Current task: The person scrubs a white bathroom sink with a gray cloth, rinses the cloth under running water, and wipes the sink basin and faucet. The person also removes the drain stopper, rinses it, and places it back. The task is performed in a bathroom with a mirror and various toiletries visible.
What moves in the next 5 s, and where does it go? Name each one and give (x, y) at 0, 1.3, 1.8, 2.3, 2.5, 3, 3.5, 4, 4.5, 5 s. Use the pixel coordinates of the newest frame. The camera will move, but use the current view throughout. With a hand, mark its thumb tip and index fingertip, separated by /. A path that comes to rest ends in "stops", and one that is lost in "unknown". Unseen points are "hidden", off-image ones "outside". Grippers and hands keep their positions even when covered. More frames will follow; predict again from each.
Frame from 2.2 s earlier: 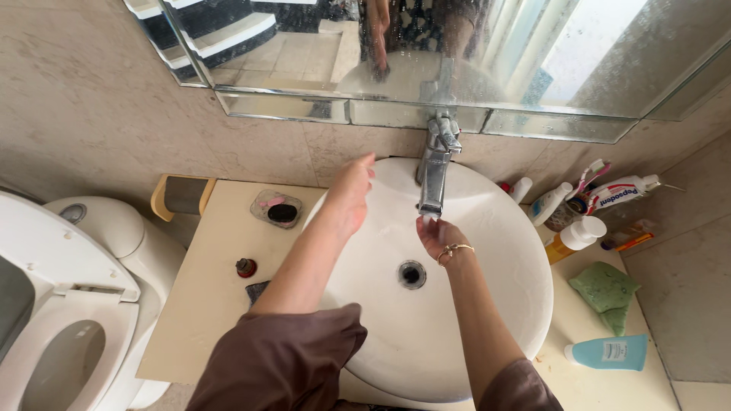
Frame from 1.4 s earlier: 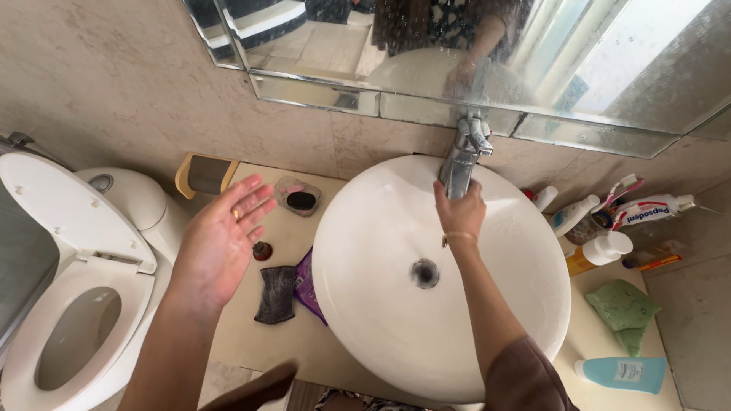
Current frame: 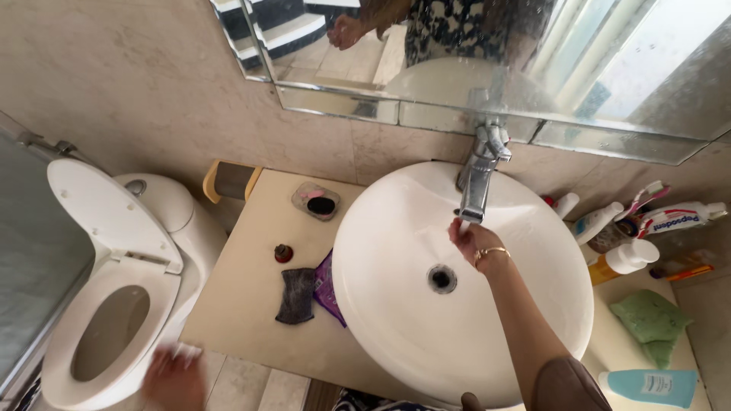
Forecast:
left hand: (193, 330)/(197, 323) (450, 148)/(464, 154) (444, 204)/(451, 213) (454, 208)/(467, 215) (451, 217)/(462, 225) (468, 129)/(486, 136) (487, 135)/(482, 120) (461, 171)/(470, 184) (450, 205)/(465, 211) (449, 215)/(471, 216)
right hand: (462, 225)/(457, 222) (482, 153)/(465, 148) (505, 211)/(496, 208) (481, 221)/(463, 220) (474, 229)/(457, 228) (497, 130)/(482, 136) (518, 138)/(502, 125) (495, 190)/(473, 187) (482, 221)/(466, 217) (506, 213)/(488, 207)

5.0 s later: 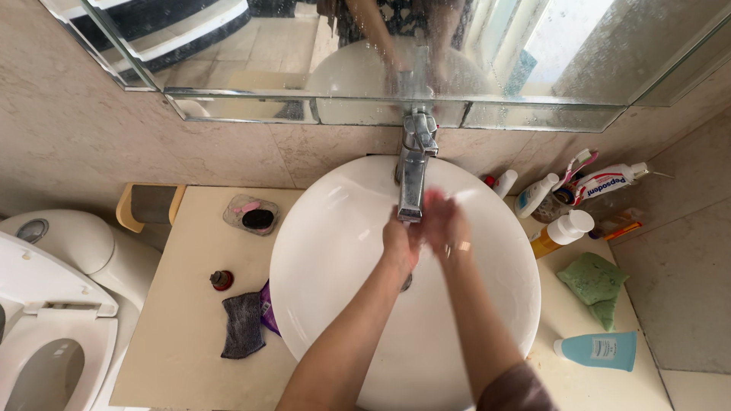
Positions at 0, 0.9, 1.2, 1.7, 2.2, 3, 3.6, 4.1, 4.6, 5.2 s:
left hand: (393, 206)/(416, 204) (424, 225)/(418, 231) (403, 220)/(410, 223) (380, 207)/(396, 216) (255, 215)/(272, 215) (306, 213)/(307, 206) (403, 205)/(414, 214) (448, 190)/(455, 194) (545, 319)/(535, 315) (407, 286)/(414, 276)
right hand: (451, 194)/(432, 191) (488, 291)/(525, 255) (437, 260)/(435, 259) (415, 208)/(405, 205) (336, 172)/(353, 152) (392, 407)/(380, 364) (433, 218)/(416, 223) (471, 208)/(453, 197) (581, 248)/(573, 238) (469, 212)/(450, 214)

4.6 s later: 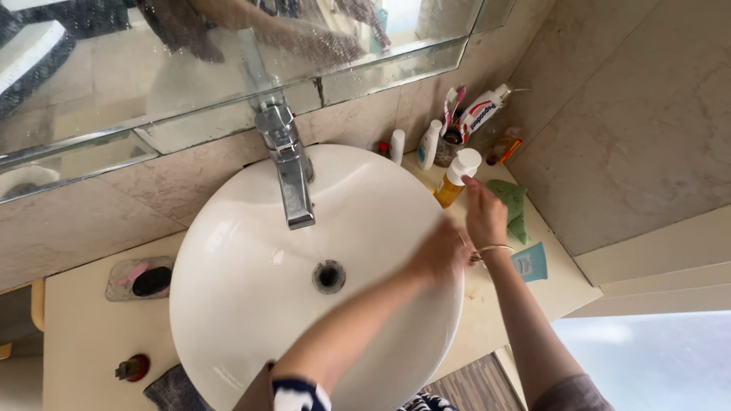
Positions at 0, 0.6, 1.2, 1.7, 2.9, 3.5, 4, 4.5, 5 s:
left hand: (464, 259)/(456, 260) (340, 279)/(345, 267) (304, 207)/(322, 206) (292, 272)/(308, 279) (339, 169)/(351, 172) (310, 203)/(321, 198) (295, 298)/(281, 293) (325, 368)/(321, 353) (320, 370)/(321, 358)
right hand: (470, 186)/(463, 180) (368, 189)/(354, 197) (344, 201)/(330, 208) (315, 277)/(299, 280) (351, 168)/(348, 172) (343, 194)/(328, 198) (271, 358)/(273, 332) (377, 360)/(370, 338) (386, 354)/(382, 333)

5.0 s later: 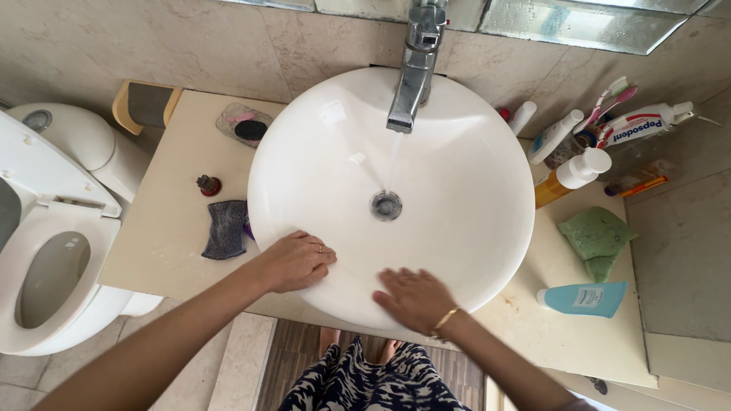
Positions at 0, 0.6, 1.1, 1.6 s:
left hand: (323, 268)/(330, 261) (338, 232)/(338, 244) (395, 131)/(409, 142) (364, 92)/(368, 86)
right hand: (386, 292)/(392, 277) (371, 270)/(367, 266) (426, 139)/(412, 143) (383, 99)/(369, 90)

